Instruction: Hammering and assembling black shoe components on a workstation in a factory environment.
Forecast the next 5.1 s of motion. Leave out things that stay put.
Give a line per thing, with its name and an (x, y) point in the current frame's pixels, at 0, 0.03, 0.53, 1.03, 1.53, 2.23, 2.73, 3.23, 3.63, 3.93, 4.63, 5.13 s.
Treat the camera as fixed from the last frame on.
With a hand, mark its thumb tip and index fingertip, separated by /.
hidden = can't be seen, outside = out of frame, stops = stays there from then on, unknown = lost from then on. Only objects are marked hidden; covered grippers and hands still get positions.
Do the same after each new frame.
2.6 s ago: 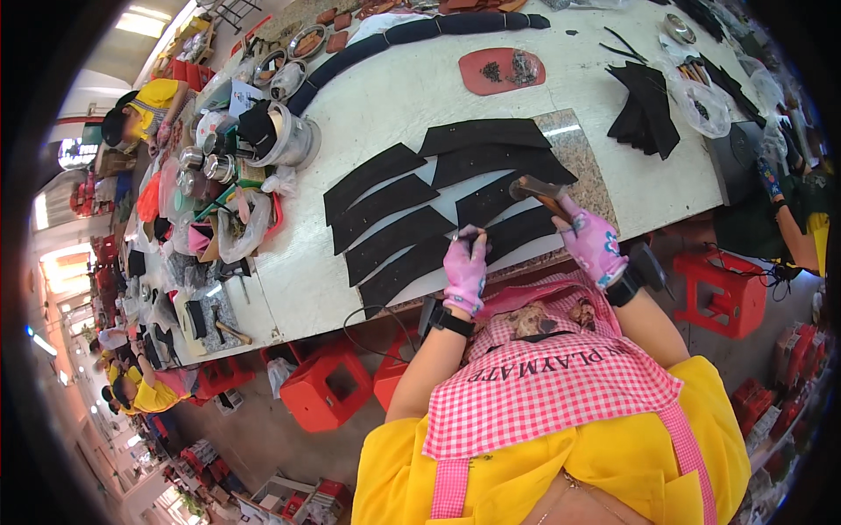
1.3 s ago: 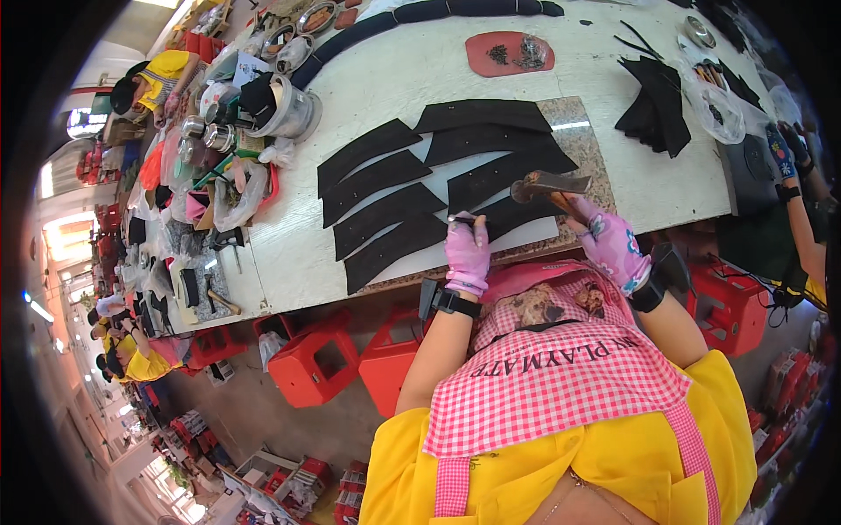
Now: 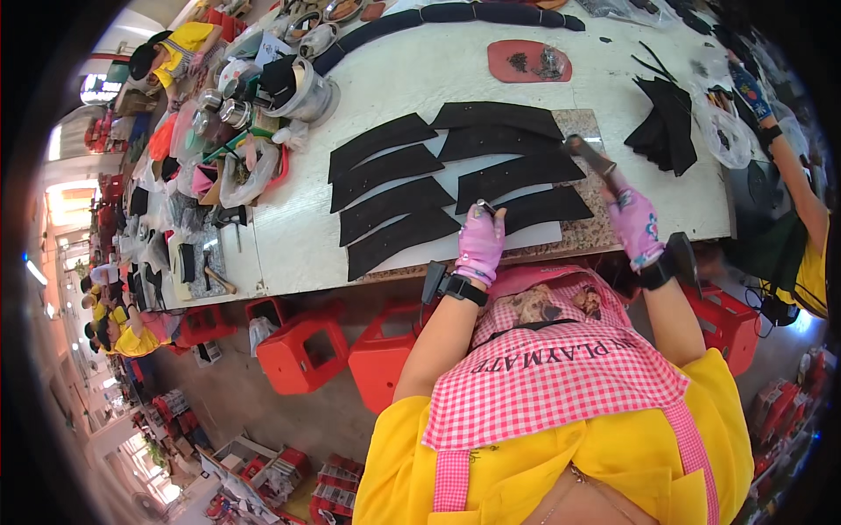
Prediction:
hammer with wooden handle: (594, 160) (604, 159) (619, 187) stops
thin metal hole punch: (485, 207) (483, 207) (385, 242) (340, 267) (371, 251) (354, 236) (390, 181) (446, 104) (635, 95) (613, 87) (540, 68) hidden
bunch of black shoe pieces: (513, 160) (513, 160) (504, 166) (486, 126) (412, 89) (392, 74) stops
bunch of black shoe pieces: (390, 193) (390, 193) (390, 193) (390, 193) (390, 193) (406, 228) (373, 103) (385, 108) stops
stack of black shoe pieces: (664, 123) (664, 123) (664, 123) (664, 123) (664, 123) (664, 123) (664, 123) (663, 118) (673, 127) (668, 130) (643, 103) (647, 109)
left hand: (500, 211)/(492, 210) (496, 209)/(488, 211) (397, 249)/(404, 246) (364, 264)/(338, 267) (384, 264)/(366, 253) (373, 249)/(367, 245) (316, 127)/(314, 131) (461, 107)/(468, 110) (654, 111)/(634, 110) (657, 132)/(637, 122) (571, 91)/(555, 85) (492, 135)/(486, 137)
right hand: (606, 195)/(603, 171) (612, 191)/(609, 169) (533, 236)/(508, 163) (534, 157)/(501, 94) (451, 110)/(424, 56) (417, 223)/(392, 192) (386, 80)/(384, 50) (655, 146)/(681, 144) (679, 141)/(688, 151) (671, 141)/(686, 145) (662, 140)/(650, 98) (677, 140)/(659, 117)

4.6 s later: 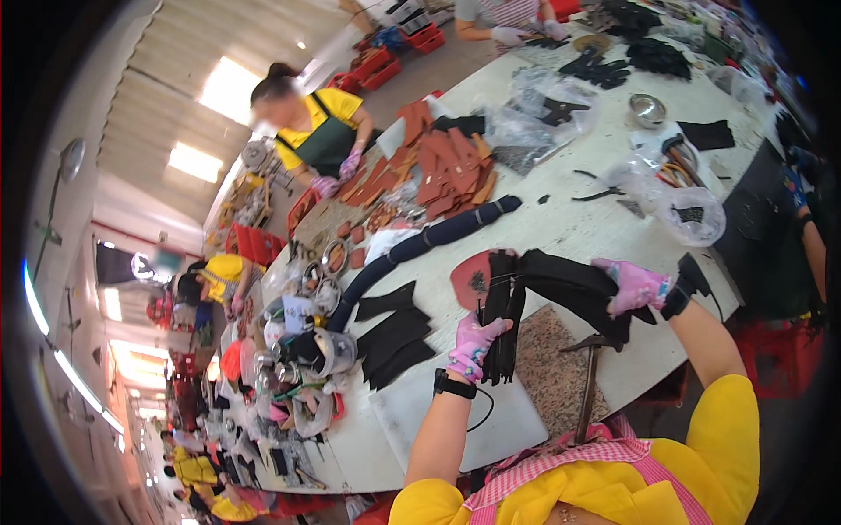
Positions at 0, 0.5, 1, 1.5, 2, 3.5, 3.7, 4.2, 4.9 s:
stack of black shoe pieces: (578, 289) (598, 267) (597, 266) (587, 278) stops
curved black shoe piece: hidden hidden hidden hidden hidden (391, 478) (388, 487) (385, 490) (435, 471)
left hand: (510, 321)/(500, 314) (451, 403)/(457, 392) (447, 407)/(456, 395) (391, 430)/(390, 414) (364, 474)/(371, 473) (379, 481)/(392, 465) (372, 491)/(384, 475) (371, 493)/(378, 480) (423, 470)/(424, 454)
right hand: (610, 310)/(591, 263) (637, 277)/(617, 256) (616, 256)/(626, 223) (416, 450)/(399, 425) (381, 472)/(374, 450) (432, 419)/(414, 397) (446, 443)/(428, 423) (431, 468)/(415, 444) (506, 364)/(502, 330)

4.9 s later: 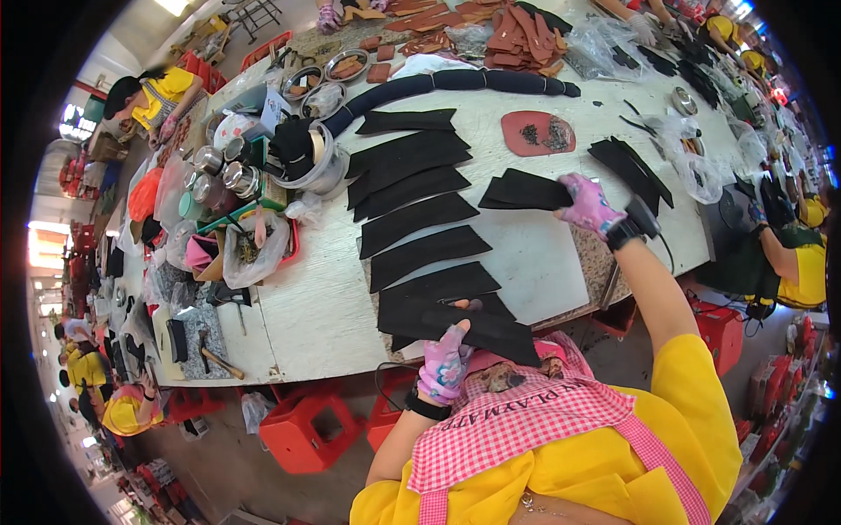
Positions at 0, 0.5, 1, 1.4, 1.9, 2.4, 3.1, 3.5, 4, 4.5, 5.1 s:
hammer with wooden handle: (614, 278) (614, 278) (614, 278) (614, 278) (620, 239) (582, 179) (479, 191) (413, 204) (428, 192) (437, 211) (421, 192)
thin metal hole punch: hidden hidden hidden (481, 343) (366, 339) (360, 229) (369, 236) (383, 230) (384, 224) (372, 226) (383, 229)
curved black shoe piece: (418, 220) (418, 220) (418, 220) (418, 220) (418, 220) (418, 220) (406, 216) (409, 217) (409, 217) (402, 214) (395, 212)
curved black shoe piece: (476, 328) (507, 323) (523, 315) (558, 299) (541, 306) stops
left hand: (467, 324)/(465, 303) (509, 323)/(507, 301) (535, 317)/(529, 296) (485, 350)/(485, 355) (368, 349)/(384, 356) (372, 227)/(371, 220) (378, 233)/(378, 231) (390, 233)/(388, 228) (394, 231)/(391, 225) (383, 225)/(382, 224) (391, 226)/(391, 224)
right hand: (560, 214)/(563, 180) (558, 237)/(549, 203) (564, 307)/(551, 296) (586, 286)/(576, 281) (607, 249)/(620, 245) (573, 214)/(572, 195) unknown

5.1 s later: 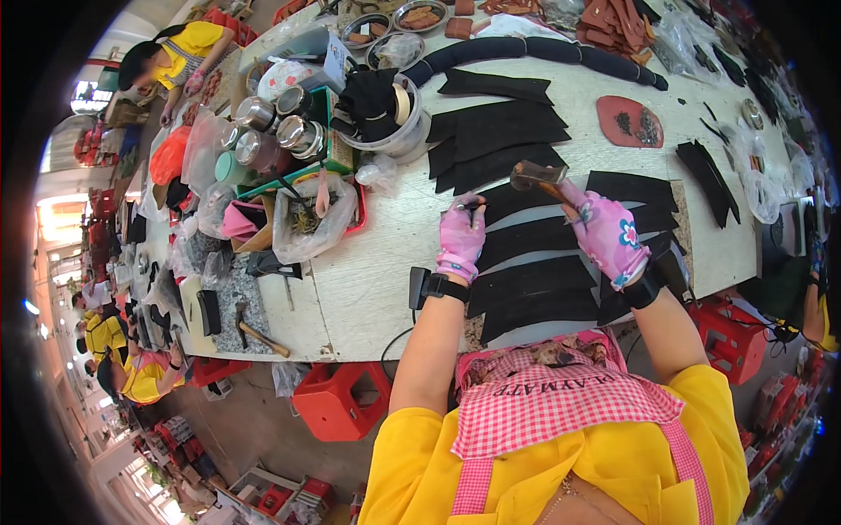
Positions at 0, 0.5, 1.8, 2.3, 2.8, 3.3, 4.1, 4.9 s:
hammer with wooden handle: (543, 181) (530, 178) (559, 297) (554, 231) (579, 282) (541, 228) (550, 294) (548, 293)
thin metal hole punch: (470, 206) (480, 202) hidden (470, 236) (479, 235) (499, 230) (479, 295) (469, 278)
left hand: (480, 205)/(479, 202) (492, 205)/(489, 204) (488, 244)/(485, 234) (482, 236)/(481, 234) (492, 238)/(489, 233) (506, 232)/(503, 223) (498, 300)/(497, 298) (483, 278)/(481, 273)
right hand: (569, 207)/(563, 185) (557, 206)/(545, 176) (553, 288)/(544, 259) (571, 255)/(567, 224) (576, 279)/(577, 245) (566, 247)/(559, 221) (568, 305)/(562, 275) (569, 299)/(560, 268)

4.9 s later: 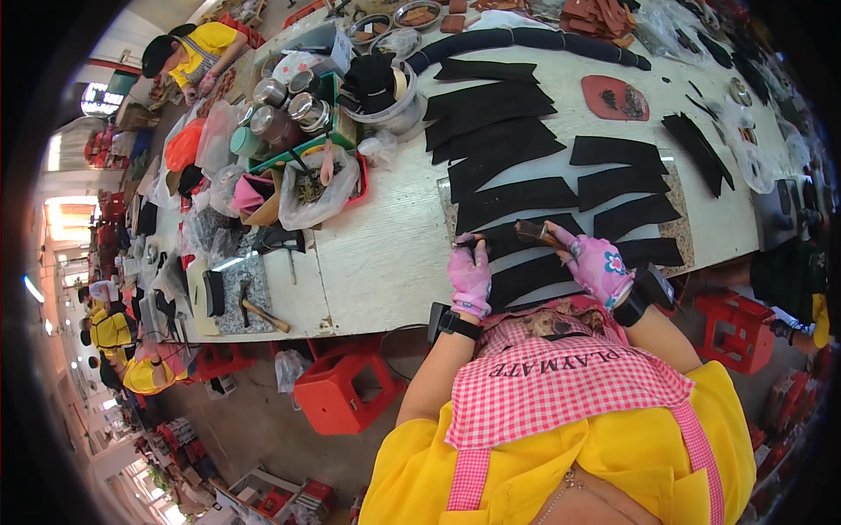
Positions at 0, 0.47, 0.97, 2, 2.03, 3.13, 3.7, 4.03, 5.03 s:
hammer with wooden handle: (540, 236) (548, 271) (553, 209) (559, 255) (562, 260) (598, 351) (570, 262) (592, 337) (639, 167)
thin metal hole punch: (467, 243) (487, 238) (474, 239) (471, 238) (473, 242) (499, 277) (491, 279) (505, 273) (570, 139)
curved black shoe piece: (528, 274) (528, 274) (528, 274) (528, 274) (528, 274) (528, 274) (545, 279) (546, 259) (546, 259)
left hand: (481, 243)/(478, 238) (496, 240)/(492, 235) (486, 238)/(485, 236) (490, 239)/(486, 239) (491, 242)/(487, 242) (509, 275)/(506, 270) (508, 273)/(505, 272) (517, 271)/(511, 269) (585, 142)/(583, 140)
right hand: (564, 254)/(552, 221) (558, 269)/(546, 248) (572, 238)/(563, 206) (581, 277)/(572, 245) (583, 283)/(574, 252) (594, 329)/(578, 306) (595, 283)/(585, 258) (596, 332)/(592, 314) (655, 190)/(653, 169)

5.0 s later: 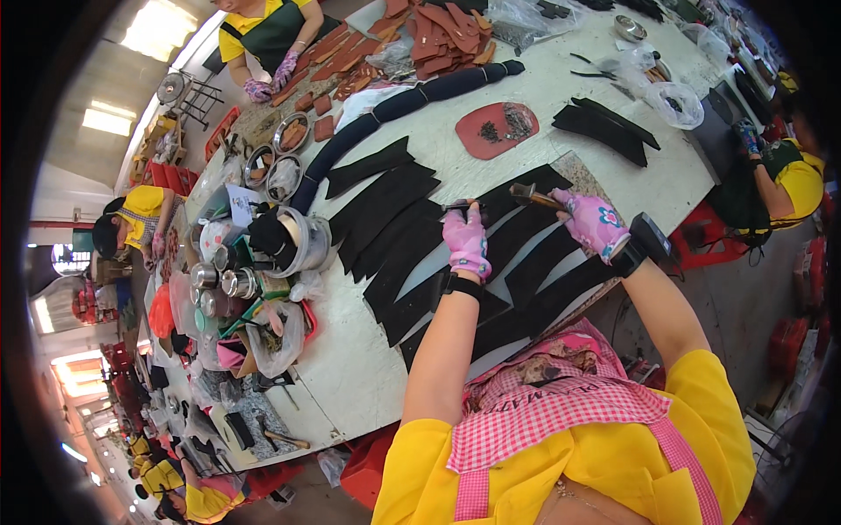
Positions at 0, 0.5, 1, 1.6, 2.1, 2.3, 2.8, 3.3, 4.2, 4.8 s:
hammer with wooden handle: (539, 198) (537, 187) (519, 168) (529, 169) (522, 176) (557, 200) (561, 205) (518, 213) (536, 206) (521, 190)
thin metal hole punch: (459, 207) (470, 222) (466, 218) (473, 213) (467, 209) (465, 234) (473, 264) (490, 249) (485, 254) (494, 242)
curved black shoe piece: (516, 232) (516, 232) (516, 232) (516, 232) (516, 232) (516, 232) (514, 235) (538, 223) stops
left hand: (474, 203)/(472, 200) (479, 217)/(475, 216) (480, 212)/(476, 216) (484, 209)/(482, 210) (480, 204)/(477, 212) (480, 227)/(478, 227) (484, 257)/(481, 253) (499, 244)/(495, 244) (495, 248)/(491, 244) (503, 235)/(497, 234)
right hand: (564, 213)/(555, 192) (568, 199)/(546, 176) (549, 183)/(531, 164) (566, 183)/(547, 163) (555, 192)/(532, 167) (589, 217)/(571, 193) (592, 223)/(578, 199) (553, 224)/(529, 204) (576, 218)/(554, 196) (562, 214)/(536, 190)

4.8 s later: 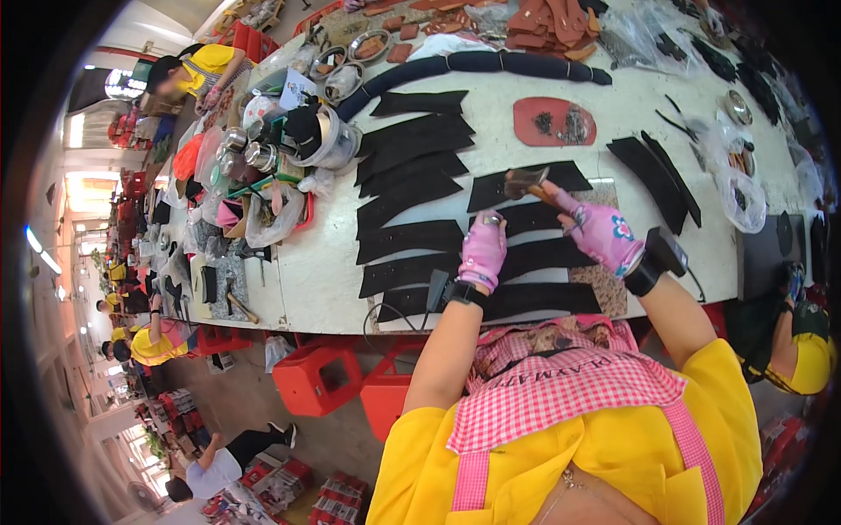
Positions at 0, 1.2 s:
hammer with wooden handle: (531, 184) (556, 258)
thin metal hole punch: (491, 220) (481, 263)
left hand: (503, 218)/(498, 215) (495, 260)/(494, 256)
right hand: (560, 226)/(546, 191) (578, 276)/(567, 249)

